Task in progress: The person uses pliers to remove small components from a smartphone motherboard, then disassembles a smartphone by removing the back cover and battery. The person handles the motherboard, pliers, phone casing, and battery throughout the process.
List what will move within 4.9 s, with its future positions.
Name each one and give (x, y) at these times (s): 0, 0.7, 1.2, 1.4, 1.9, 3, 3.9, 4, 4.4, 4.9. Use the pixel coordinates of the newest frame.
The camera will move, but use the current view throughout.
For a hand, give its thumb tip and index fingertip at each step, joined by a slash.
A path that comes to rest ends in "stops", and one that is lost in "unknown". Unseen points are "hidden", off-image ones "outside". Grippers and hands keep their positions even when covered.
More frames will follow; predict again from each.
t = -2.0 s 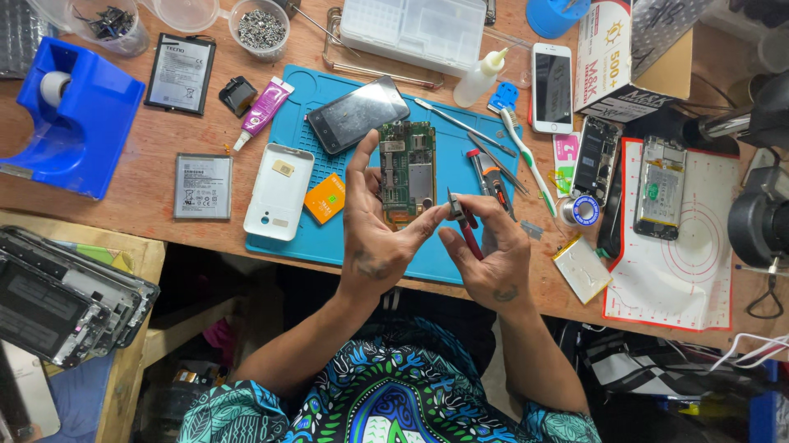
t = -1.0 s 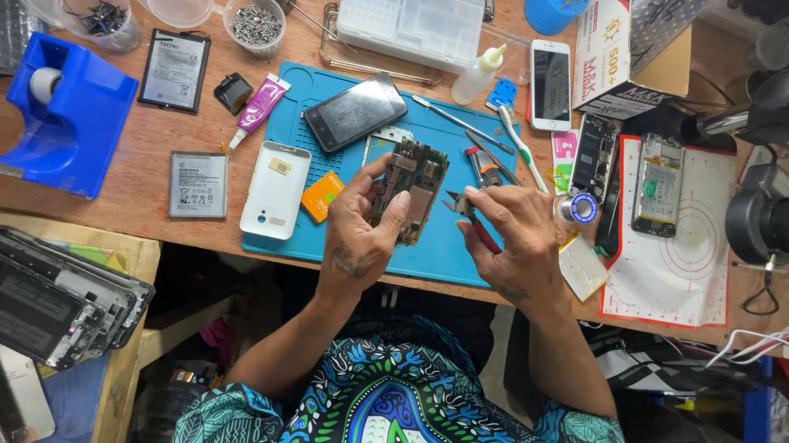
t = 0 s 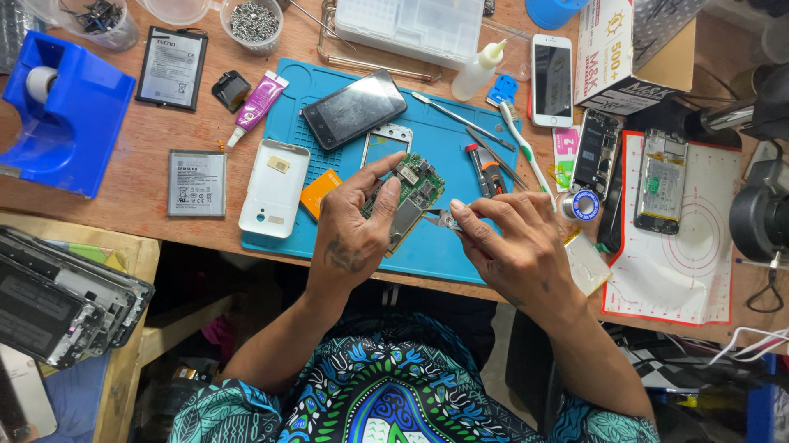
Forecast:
green smartphone motherboard: (408, 199) (413, 203) (412, 203) (415, 205) (426, 204) (418, 211) (422, 214) (406, 192) (416, 206) (392, 196)
red-handled cutting pliers: (459, 224) (452, 231) (452, 230) (455, 232) (483, 245) (455, 235) (456, 235) (487, 238) (484, 239) (459, 249)
small metal shield plate: (406, 218) (407, 223) (405, 222) (406, 225) (426, 219) (410, 228) (413, 232) (401, 207) (417, 219) (406, 205)
left hand: (397, 182)/(403, 156) (399, 181)/(415, 165) (395, 181)/(412, 164) (406, 184)/(423, 169) (409, 193)/(415, 163) (410, 184)/(424, 177) (411, 185)/(426, 174) (388, 174)/(402, 160) (394, 195)/(405, 176) (380, 199)/(380, 173)
right hand: (461, 235)/(451, 204) (464, 243)/(453, 213) (463, 240)/(451, 211) (461, 240)/(447, 215) (473, 253)/(478, 220) (475, 243)/(459, 219) (463, 245)/(460, 223) (485, 247)/(489, 221) (470, 245)/(478, 210) (447, 257)/(453, 221)

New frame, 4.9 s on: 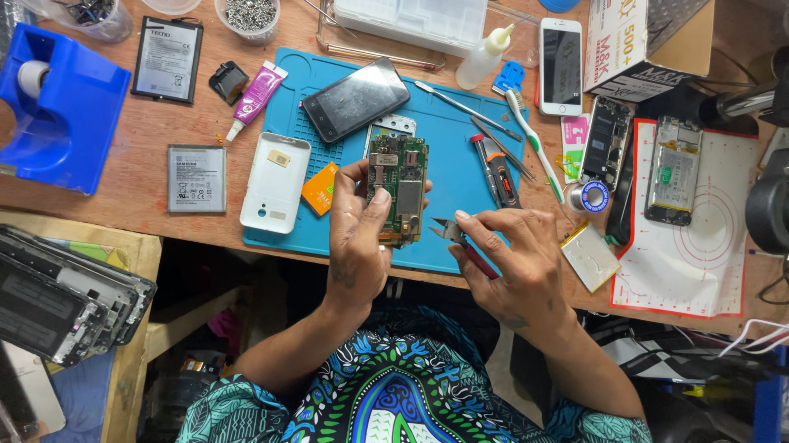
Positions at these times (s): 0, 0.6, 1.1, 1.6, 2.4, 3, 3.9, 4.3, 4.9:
green smartphone motherboard: (397, 188) (397, 191) (399, 191) (392, 187) (377, 177) (367, 175) (396, 197) (402, 205) (405, 205)
red-handled cutting pliers: (466, 244) (457, 245) (456, 244) (449, 241) (447, 235) (471, 223) (483, 232) (474, 235) (462, 235)
small metal shield plate: (411, 198) (411, 199) (410, 197) (405, 193) (394, 179) (384, 174) (410, 196) (414, 203) (417, 205)
left hand: (384, 192)/(384, 164) (395, 202)/(379, 150) (384, 198)/(384, 153) (390, 209)/(393, 164) (362, 185)/(379, 149) (340, 179)/(374, 143) (369, 192)/(368, 141) (370, 193)/(385, 150) (381, 195)/(392, 149)
right hand: (453, 251)/(459, 215) (443, 251)/(448, 217) (442, 253)/(450, 214) (438, 248)/(448, 213) (432, 243)/(441, 208) (456, 233)/(467, 198) (466, 240)/(485, 207) (458, 244)/(469, 208) (451, 246)/(462, 215)

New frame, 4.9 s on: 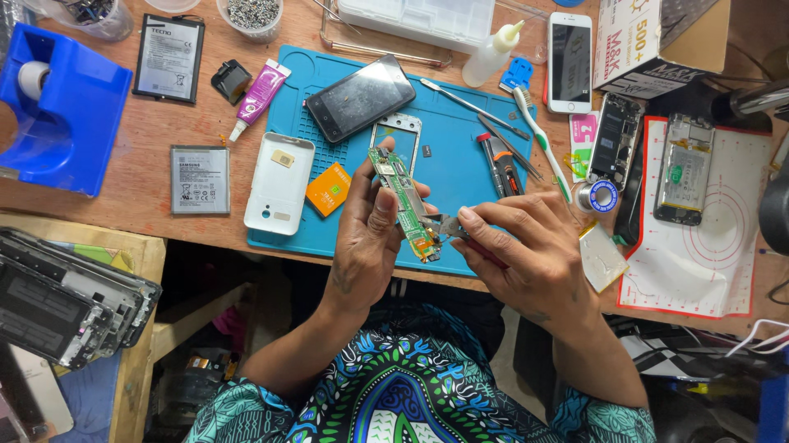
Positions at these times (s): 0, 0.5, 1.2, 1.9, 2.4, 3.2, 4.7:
red-handled cutting pliers: (464, 234) (459, 230) (462, 244) (462, 238) (451, 241) (439, 237) (445, 246)
left hand: (380, 194)/(391, 145) (389, 203)/(392, 139) (394, 204)/(404, 144) (380, 183)/(408, 149) (390, 184)/(410, 152) (398, 184)/(408, 153) (400, 188)/(416, 154)
right hand: (452, 245)/(463, 213) (455, 242)/(465, 215) (450, 253)/(453, 222) (450, 250)/(450, 217) (440, 246)/(446, 217) (436, 245)/(445, 221) (440, 260)/(437, 231)

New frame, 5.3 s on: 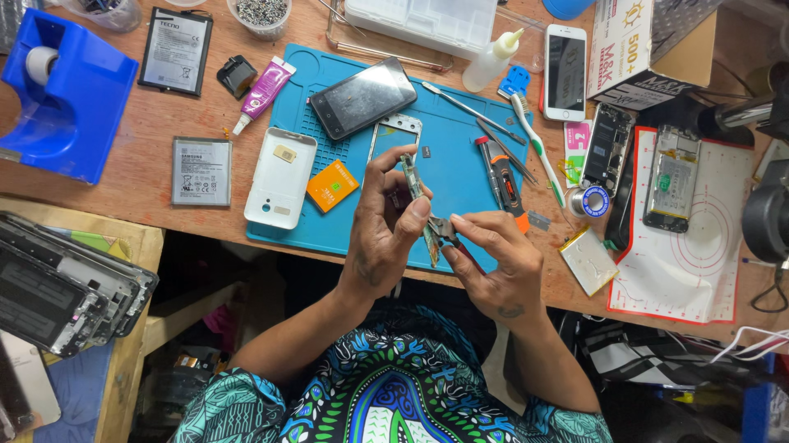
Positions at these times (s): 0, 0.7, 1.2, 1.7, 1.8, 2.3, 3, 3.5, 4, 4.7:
red-handled cutting pliers: (450, 239) (455, 242) (451, 238) (460, 242) (461, 242) (460, 241) (468, 238) (497, 225) (488, 212) (532, 205)
small metal shield plate: (423, 211) (427, 206) (429, 205) (447, 216) (447, 213) (446, 207) (434, 207) (433, 208) (439, 218) (503, 209)
left hand: (424, 203)/(412, 150) (400, 180)/(409, 150) (403, 178)/(420, 148) (398, 176)/(423, 152) (390, 177)/(415, 150) (389, 178)/(414, 152) (382, 195)/(408, 154) (374, 188)/(406, 150) (378, 196)/(417, 161) (440, 185)/(433, 153)
right hand: (445, 249)/(455, 217) (445, 244)/(452, 218) (449, 246)/(452, 231) (478, 244)/(470, 242) (480, 241)/(472, 235) (480, 235)/(472, 229) (459, 249)/(460, 218) (464, 229)/(474, 209) (452, 223)/(461, 206) (519, 221)/(518, 199)

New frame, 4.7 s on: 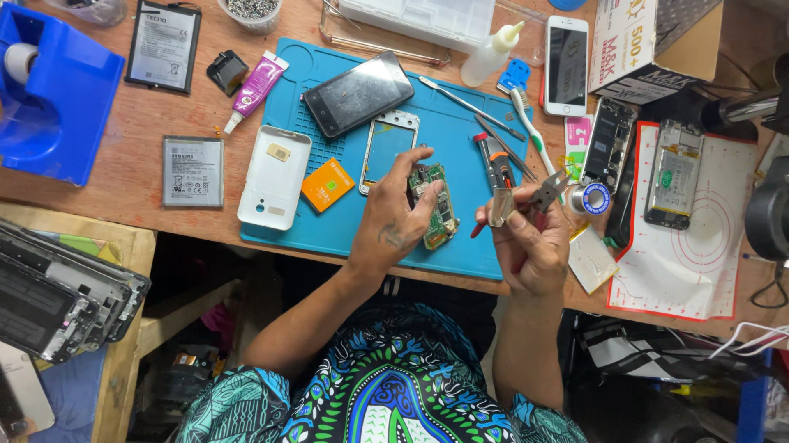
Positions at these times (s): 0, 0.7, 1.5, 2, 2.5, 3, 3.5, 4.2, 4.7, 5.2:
green smartphone motherboard: (433, 206) (424, 199) (424, 199) (424, 199) (424, 199) (424, 199) (421, 185) (395, 185) stops
red-handled cutting pliers: (530, 203) (469, 265) (494, 213) (482, 181) (513, 175) stops
small metal shield plate: (501, 207) (364, 298) hidden hidden hidden hidden hidden hidden hidden hidden
left hand: (437, 184)/(429, 151) (354, 304)/(354, 297) (320, 293)/(326, 278) (403, 187)/(413, 141) (427, 193)/(427, 137) (421, 202)/(407, 153) (387, 177)/(387, 158) (390, 179)/(384, 166) stops
right hand: (517, 219)/(515, 197) (443, 281)/(441, 255) (476, 219)/(487, 184) (478, 188)/(490, 163) outside/(496, 436) (474, 297)/(510, 223) (433, 221)/(467, 174) (416, 187)/(415, 155) (453, 134)/(417, 155) (438, 150)/(418, 160)

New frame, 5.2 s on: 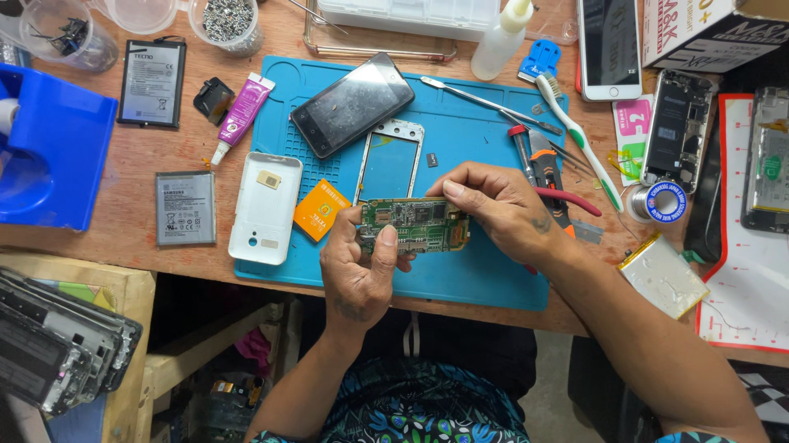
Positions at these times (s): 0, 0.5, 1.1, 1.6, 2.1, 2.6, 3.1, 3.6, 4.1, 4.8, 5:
green smartphone motherboard: (413, 225) (411, 225) (407, 225) (407, 224) (406, 222) (403, 221) (407, 227) (445, 267) (432, 245) stops
left hand: (391, 229)/(387, 216) (391, 229)/(387, 217) (390, 230)/(386, 217) (390, 230)/(384, 217) (384, 229)/(380, 217) (382, 227)/(378, 215) (387, 228)/(383, 216) (420, 251)/(418, 257) (409, 246)/(403, 242) (406, 256)/(402, 252) (406, 256)/(402, 254)
right hand: (449, 188)/(430, 198) (448, 187)/(431, 199) (445, 187)/(426, 199) (444, 187)/(427, 199) (462, 174)/(439, 189) (451, 186)/(440, 181) (446, 192)/(441, 194) (449, 203)/(442, 184) (455, 202)/(446, 181) (454, 210)/(446, 190) (454, 210)/(446, 189)

